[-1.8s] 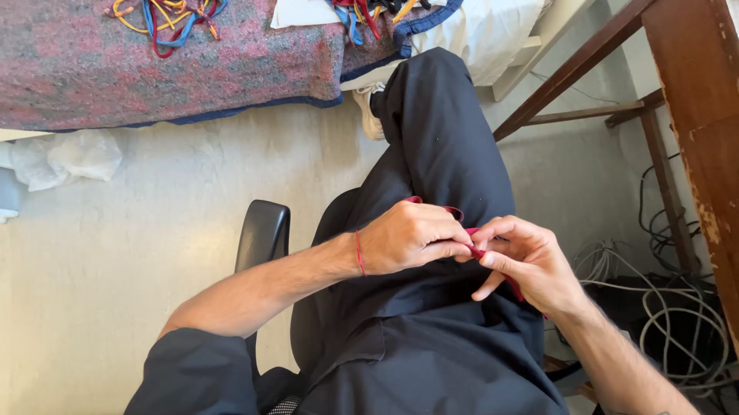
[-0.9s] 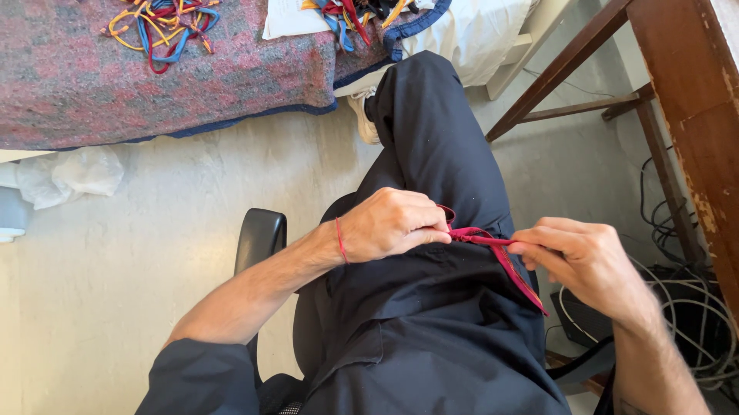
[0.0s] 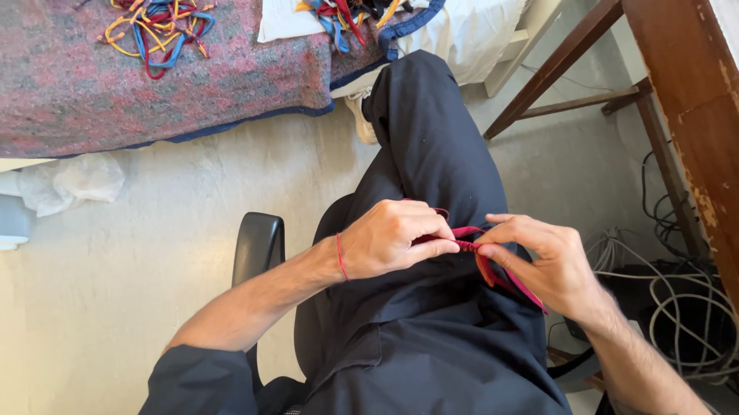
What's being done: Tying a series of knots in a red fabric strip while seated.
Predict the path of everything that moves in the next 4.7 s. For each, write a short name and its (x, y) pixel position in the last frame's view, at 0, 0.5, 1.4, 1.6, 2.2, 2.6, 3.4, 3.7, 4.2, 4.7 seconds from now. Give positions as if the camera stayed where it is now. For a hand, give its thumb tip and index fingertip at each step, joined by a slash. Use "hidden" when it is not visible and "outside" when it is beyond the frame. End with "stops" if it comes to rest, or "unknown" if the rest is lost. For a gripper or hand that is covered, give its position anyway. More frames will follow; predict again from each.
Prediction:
red fabric strip: (468, 243) (468, 242) (482, 242) (483, 242) (488, 241) (488, 240) (488, 254) (483, 247) (469, 232) (483, 253)
left hand: (459, 243)/(447, 245) (452, 245)/(439, 243) (446, 244)/(429, 247) (445, 245)/(428, 246) (436, 238)/(418, 242) (435, 240)/(417, 246) (477, 266)/(494, 244) (479, 265)/(481, 252) (481, 267)/(479, 268) (473, 266)/(474, 259)
right hand: (482, 251)/(481, 247) (493, 249)/(493, 245) (546, 257)/(549, 255) (561, 254)/(567, 258) (601, 266)/(605, 250) (614, 248)/(622, 233) (484, 266)/(514, 261) (495, 242)/(499, 250) (497, 247)/(497, 258) (517, 257)/(515, 269)

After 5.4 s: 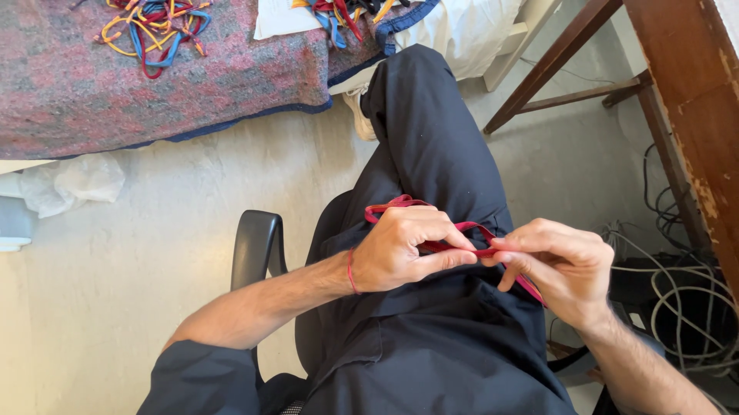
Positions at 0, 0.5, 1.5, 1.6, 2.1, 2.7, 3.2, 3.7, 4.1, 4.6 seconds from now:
red fabric strip: (483, 248) (480, 221) (464, 238) (464, 243) (457, 233) (452, 240) (461, 245) (456, 232) (459, 239) (463, 236)
left hand: (473, 261)/(474, 256) (442, 219)/(447, 217) (445, 237)/(445, 235) (446, 239)/(446, 239) (457, 261)/(458, 262) (458, 256)/(448, 236) (452, 247)/(454, 249) (455, 265)/(464, 267) (456, 249)/(449, 232) (453, 244)/(454, 245)
right hand: (497, 260)/(498, 249) (589, 196)/(590, 194) (482, 250)/(467, 247) (479, 257)/(468, 253) (465, 271)/(460, 247) (468, 247)/(463, 238) (471, 259)/(464, 239) (459, 268)/(447, 252) (478, 242)/(469, 234) (477, 248)/(468, 240)

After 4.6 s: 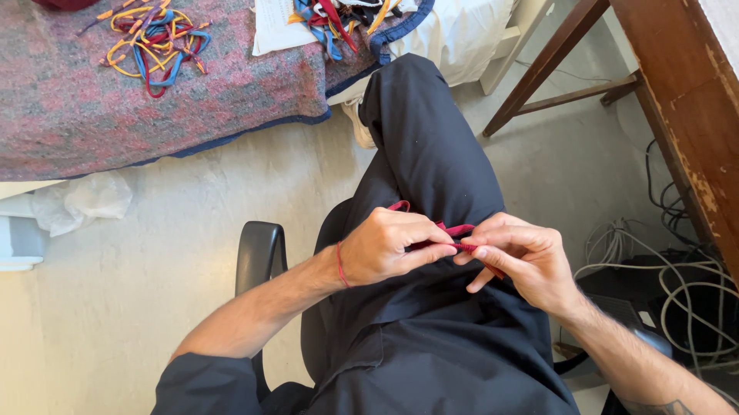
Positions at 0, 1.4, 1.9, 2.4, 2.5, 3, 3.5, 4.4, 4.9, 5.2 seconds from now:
red fabric strip: (458, 237) (471, 237) (475, 235) (477, 234) (478, 235) (482, 233) (488, 236) (470, 239) (463, 230) (464, 231)
left hand: (449, 246)/(450, 247) (437, 240)/(419, 237) (432, 237)/(418, 236) (426, 239)/(416, 237) (423, 236)/(415, 235) (415, 233)/(412, 234) (426, 238)/(420, 238) (470, 259)/(463, 263) (469, 267)/(459, 266) (464, 268)/(459, 266)
right hand: (473, 250)/(464, 241) (519, 247)/(512, 237) (565, 246)/(560, 233) (610, 258)/(609, 230) (614, 265)/(613, 235) (631, 263)/(639, 237) (608, 233)/(611, 232) (482, 247)/(489, 247) (485, 248)/(485, 258) (493, 250)/(493, 259)

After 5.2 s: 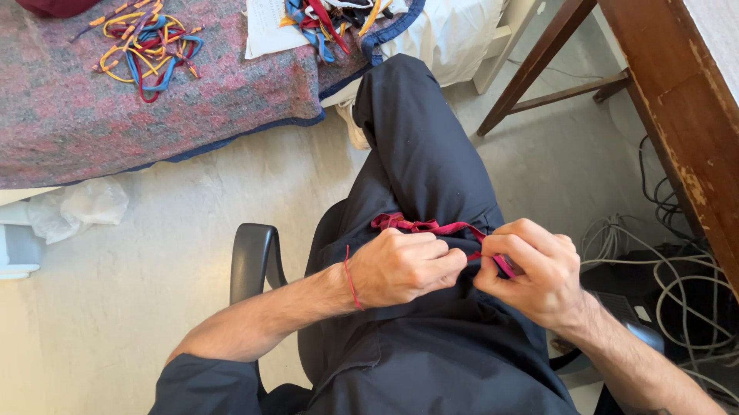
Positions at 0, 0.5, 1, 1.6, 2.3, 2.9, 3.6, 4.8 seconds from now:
red fabric strip: (457, 227) (459, 229) (459, 227) (460, 227) (457, 229) (452, 229) (472, 247) (476, 189)
left hand: (458, 264)/(453, 262) (451, 262)/(452, 256) (461, 266)/(471, 258) (458, 276)/(465, 263) (465, 274)/(451, 286) (461, 266)/(444, 275) (460, 268)/(454, 267) (416, 193)/(413, 205)
right hand: (486, 246)/(487, 255) (511, 238)/(511, 231) (477, 269)/(480, 265) (476, 268)/(481, 272) (500, 254)/(496, 263) (473, 262)/(467, 261) (506, 244)/(499, 235) (600, 171)/(596, 162)

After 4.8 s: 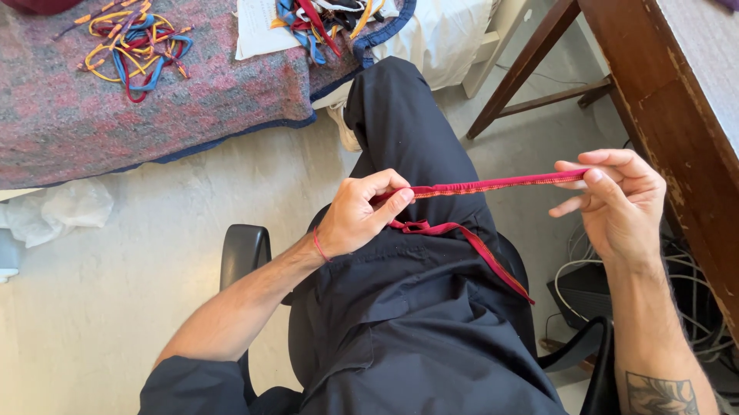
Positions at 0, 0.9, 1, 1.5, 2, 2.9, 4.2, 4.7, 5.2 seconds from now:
red fabric strip: (468, 189) (456, 226) (454, 229) (449, 232) (443, 247) (441, 260) (436, 238) (435, 252) (430, 247)
left hand: (409, 192)/(406, 205) (429, 230)/(429, 223) (430, 228)/(431, 225) (431, 227)/(435, 210) (433, 251)/(438, 232) (431, 267)/(426, 242) (425, 236)/(423, 240) (433, 263)/(425, 266) (422, 247)/(419, 237)
right hand: (587, 172)/(583, 163) (474, 232)/(463, 229) (470, 237)/(460, 231) (464, 246)/(451, 239) (460, 263)/(454, 255) (447, 270)/(435, 254) (441, 252)/(438, 237) (437, 270)/(427, 251) (441, 260)/(434, 247)

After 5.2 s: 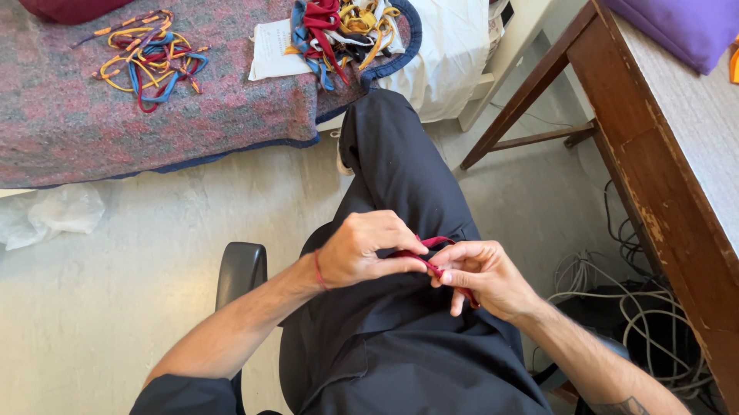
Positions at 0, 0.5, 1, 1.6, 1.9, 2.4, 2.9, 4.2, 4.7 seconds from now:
red fabric strip: (432, 265) (433, 269) (434, 274) (434, 269) (433, 260) (444, 248) (450, 242) (452, 264) (439, 266)
left hand: (427, 263)/(425, 254) (428, 266)/(424, 268) (431, 278)/(424, 277) (426, 267)/(422, 267) (425, 258)/(417, 259) (416, 241)/(403, 244) (407, 236)/(403, 239) (436, 257)/(424, 258) (436, 267)/(420, 264)
right hand: (441, 279)/(434, 266) (440, 283)/(433, 270) (436, 290)/(425, 271) (442, 280)/(431, 268) (443, 270)/(429, 270) (473, 256)/(467, 256) (516, 259)/(514, 248) (460, 279)/(447, 248) (450, 273)/(458, 275)

